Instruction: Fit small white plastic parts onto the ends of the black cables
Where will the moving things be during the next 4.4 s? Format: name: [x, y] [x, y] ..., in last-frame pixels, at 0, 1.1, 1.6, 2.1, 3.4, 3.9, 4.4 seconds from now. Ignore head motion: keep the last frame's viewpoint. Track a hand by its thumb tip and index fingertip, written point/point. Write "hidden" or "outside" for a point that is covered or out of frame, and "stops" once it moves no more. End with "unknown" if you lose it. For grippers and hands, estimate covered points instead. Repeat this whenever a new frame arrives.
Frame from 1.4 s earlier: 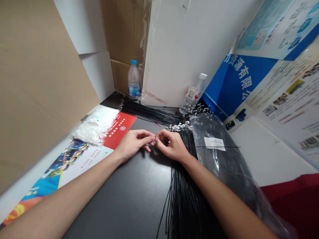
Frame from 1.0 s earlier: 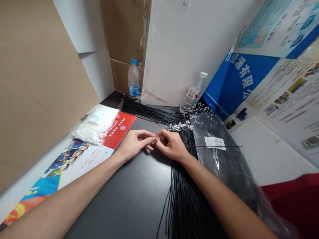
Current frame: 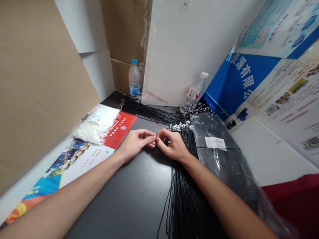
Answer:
thin black cable: [199, 147] [198, 150] [196, 135] [231, 112] hidden hidden hidden
small white plastic connector: [156, 138] [154, 136] [154, 127] [217, 89] hidden hidden hidden
left hand: [158, 138]/[156, 137] [154, 136]/[154, 135] [153, 135]/[153, 133] [173, 184]/[178, 166] [119, 132]/[125, 135] [98, 129]/[108, 130] [101, 131]/[108, 133]
right hand: [157, 139]/[157, 141] [157, 138]/[157, 140] [165, 135]/[167, 138] [220, 96]/[222, 109] [135, 116]/[134, 112] [135, 109]/[134, 110] [140, 100]/[138, 102]

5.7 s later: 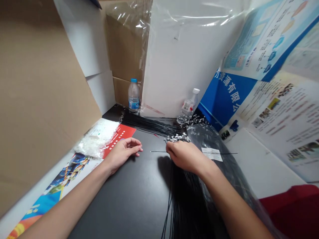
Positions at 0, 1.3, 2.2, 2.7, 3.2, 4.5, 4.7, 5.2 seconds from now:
thin black cable: [194, 153] [192, 162] [191, 162] stops
right hand: [172, 151]/[171, 155] [150, 151]/[148, 152] [150, 149]/[148, 153] [149, 151]/[147, 153] [149, 152]/[148, 153] [150, 150]/[150, 153] stops

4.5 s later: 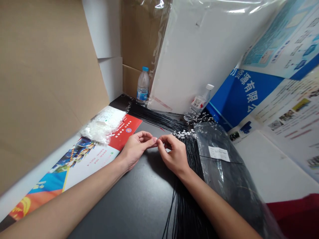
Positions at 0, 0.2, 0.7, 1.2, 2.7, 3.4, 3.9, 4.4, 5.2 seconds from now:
thin black cable: [201, 156] [202, 156] [201, 155] [203, 150] [203, 161] [205, 164] [204, 163] [207, 165] [205, 165]
left hand: [159, 139]/[152, 138] [159, 139]/[151, 138] [158, 139]/[152, 136] [158, 139]/[155, 138] [158, 143]/[157, 144] [157, 143]/[156, 145] [157, 144]/[155, 146] [155, 141]/[155, 141] [157, 143]/[156, 142]

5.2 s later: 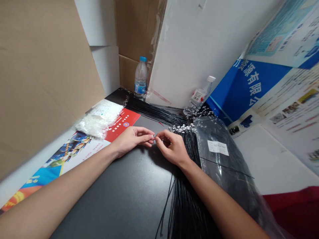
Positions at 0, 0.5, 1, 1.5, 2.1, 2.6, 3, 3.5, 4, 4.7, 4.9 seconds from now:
thin black cable: [203, 159] [203, 158] [201, 157] [200, 157] [201, 150] [198, 151] [197, 151] [198, 152] [199, 152] [199, 146] [183, 142]
small white plastic connector: [154, 137] [154, 137] [154, 137] [154, 139] [154, 139] [154, 140] [154, 144] [153, 142] [154, 140] [152, 133] [155, 119]
left hand: [155, 137]/[154, 136] [155, 138]/[155, 137] [155, 139]/[155, 138] [155, 141]/[155, 140] [155, 141]/[155, 140] [155, 141]/[156, 141] [157, 141]/[155, 141] [157, 141]/[153, 140] [156, 139]/[154, 138] [157, 131]/[152, 132] [160, 121]/[155, 122]
right hand: [157, 138]/[157, 141] [157, 139]/[157, 143] [156, 140]/[156, 144] [155, 140]/[156, 144] [158, 139]/[158, 145] [156, 142]/[157, 146] [156, 142]/[158, 146] [155, 141]/[155, 144] [156, 140]/[156, 142] [165, 138]/[163, 131] [200, 161]/[185, 155]

